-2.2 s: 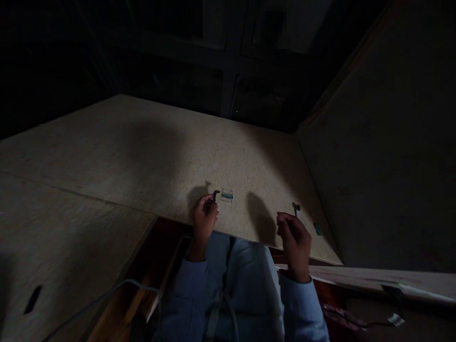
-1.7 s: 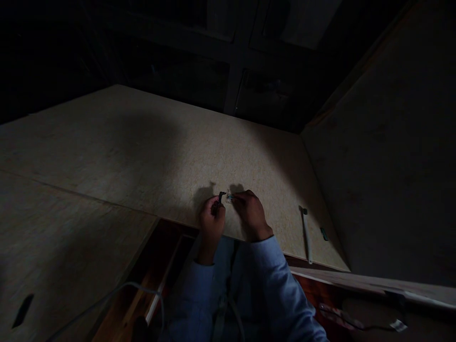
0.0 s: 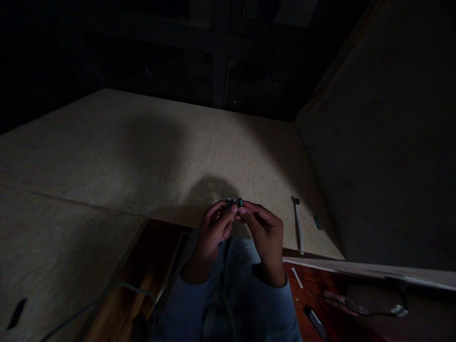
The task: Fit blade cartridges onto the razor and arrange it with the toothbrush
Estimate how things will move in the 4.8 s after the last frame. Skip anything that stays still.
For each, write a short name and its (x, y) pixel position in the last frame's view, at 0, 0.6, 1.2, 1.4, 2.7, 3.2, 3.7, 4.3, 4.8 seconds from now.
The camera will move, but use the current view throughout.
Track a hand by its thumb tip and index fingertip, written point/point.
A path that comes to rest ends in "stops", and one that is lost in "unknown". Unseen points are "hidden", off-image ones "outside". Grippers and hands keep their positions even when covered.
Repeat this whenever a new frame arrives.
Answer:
black and silver razor handle: (229, 208) (228, 212) (224, 214) (225, 214) (240, 220) (242, 218) (242, 218) stops
bright green blade cartridge: (239, 202) (241, 209) (235, 211) (236, 213) (259, 210) (258, 210) (258, 211) stops
left hand: (239, 206)/(235, 212) (238, 211)/(234, 221) (236, 209)/(233, 215) (238, 209)/(233, 218) (241, 216)/(244, 231) (246, 215)/(246, 230) (249, 217)/(244, 235) (246, 221)/(236, 243) (247, 220)/(238, 242)
right hand: (241, 211)/(240, 204) (240, 218)/(236, 202) (230, 228)/(233, 201) (232, 225)/(233, 204) (267, 223)/(253, 201) (266, 223)/(250, 200) (263, 225)/(252, 201) (260, 229)/(249, 206) (261, 229)/(249, 205)

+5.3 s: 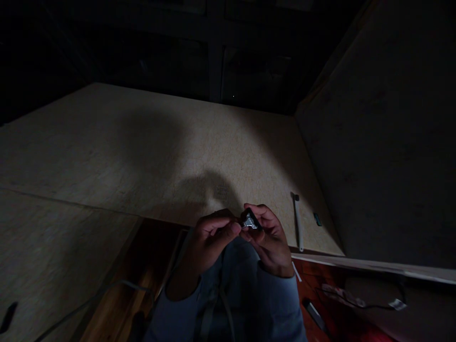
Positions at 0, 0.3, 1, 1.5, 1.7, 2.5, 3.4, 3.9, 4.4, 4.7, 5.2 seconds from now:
black and silver razor handle: (237, 224) (238, 226) (239, 221) (239, 220) (240, 219) (249, 220) (266, 239) (267, 240) (282, 230) (289, 224) (293, 213)
bright green blade cartridge: (254, 219) (254, 220) (256, 216) (254, 211) (254, 210) (260, 213) (271, 209) (270, 210) (287, 203) (298, 196) (291, 196)
left hand: (244, 224)/(239, 245) (246, 224)/(240, 245) (246, 221)/(241, 241) (243, 214)/(239, 230) (243, 212)/(240, 230) (251, 219)/(246, 233) (266, 234)/(267, 218) (266, 229)/(273, 225) unknown
right hand: (257, 235)/(248, 208) (257, 239)/(251, 213) (258, 234)/(252, 207) (256, 226)/(251, 203) (257, 224)/(252, 202) (262, 224)/(257, 204) (260, 245)/(257, 235) (260, 241)/(259, 240) (280, 227)/(273, 234) (290, 217)/(285, 226) (292, 213)/(290, 222)

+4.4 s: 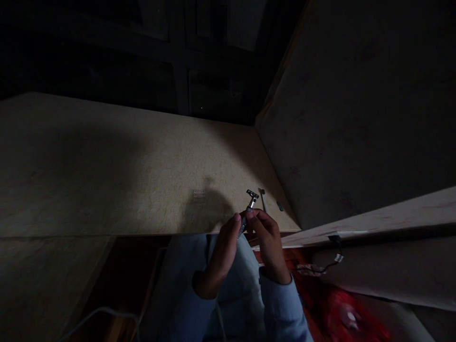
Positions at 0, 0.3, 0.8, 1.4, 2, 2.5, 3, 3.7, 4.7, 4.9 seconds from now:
black and silver razor handle: (248, 211) (254, 208) (261, 204) (258, 202) stops
bright green blade cartridge: (252, 194) (260, 188) (259, 192) (253, 191) stops
clear plastic cartridge case: (199, 196) (199, 196) (199, 196) (199, 196) (199, 196) (199, 196) (199, 196) (199, 196) (198, 197) (220, 197)
right hand: (249, 212)/(245, 221) (256, 205)/(254, 213) (261, 205)/(261, 213) (259, 203)/(258, 207) (269, 215)/(268, 214) (271, 210)/(268, 209) (259, 212)/(256, 211) (241, 210)/(238, 204) (207, 204)/(201, 191) (226, 205)/(221, 191)

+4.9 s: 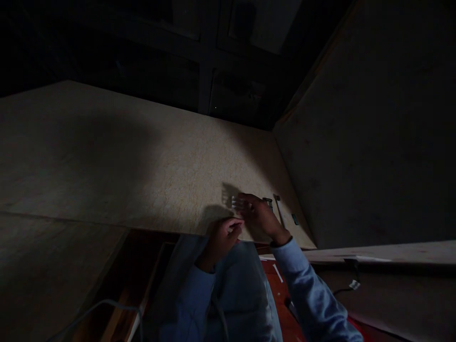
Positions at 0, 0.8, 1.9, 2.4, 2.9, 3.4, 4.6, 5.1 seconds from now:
clear plastic cartridge case: (237, 202) hidden (287, 205) stops
left hand: (243, 225)/(245, 224) (244, 225)/(244, 224) (223, 210)/(225, 207) (232, 215)/(231, 212) stops
right hand: (240, 210)/(236, 196) (295, 209)/(281, 201) (225, 214)/(220, 215) (222, 220)/(215, 215) stops

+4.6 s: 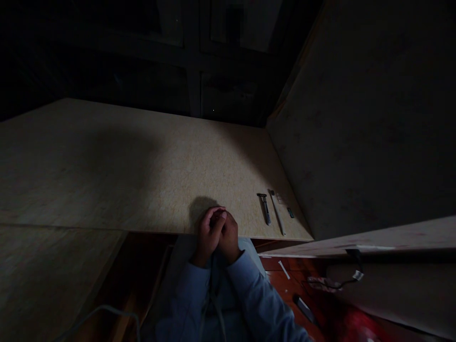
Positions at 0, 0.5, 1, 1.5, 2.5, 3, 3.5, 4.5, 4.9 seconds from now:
clear plastic cartridge case: (279, 199) (279, 199) (279, 199) (279, 199) hidden hidden (250, 207) (224, 213) (225, 212)
right hand: (216, 219)/(209, 215) (217, 219)/(209, 216) (216, 220)/(209, 217) (252, 217)/(249, 213) (284, 206)/(281, 191) (284, 203)/(280, 188) (250, 216)/(256, 191) (289, 217)/(285, 208) (288, 216)/(283, 212)

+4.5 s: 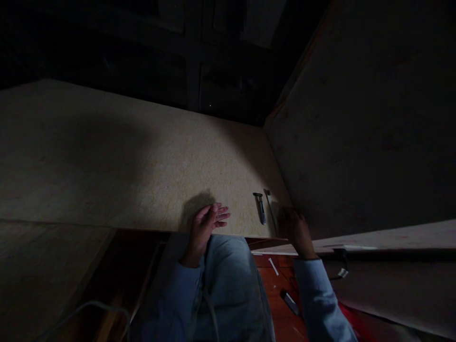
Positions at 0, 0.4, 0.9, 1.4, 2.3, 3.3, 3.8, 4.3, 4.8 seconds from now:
dark green blade cartridge: hidden hidden (268, 205) (222, 214) (221, 215) (225, 212) stops
left hand: (218, 206)/(222, 206) (220, 206)/(221, 206) (222, 207)/(224, 208) (220, 207)/(224, 210) (220, 207)/(226, 207) (222, 208)/(224, 205) (223, 208)/(225, 206) (225, 214)/(225, 205) (225, 211)/(226, 205)
right hand: (283, 217)/(280, 208) (282, 215)/(278, 212) (269, 211)/(264, 205) (227, 212)/(218, 209) (227, 212)/(226, 206) (229, 212)/(228, 206) (230, 210)/(229, 207) stops

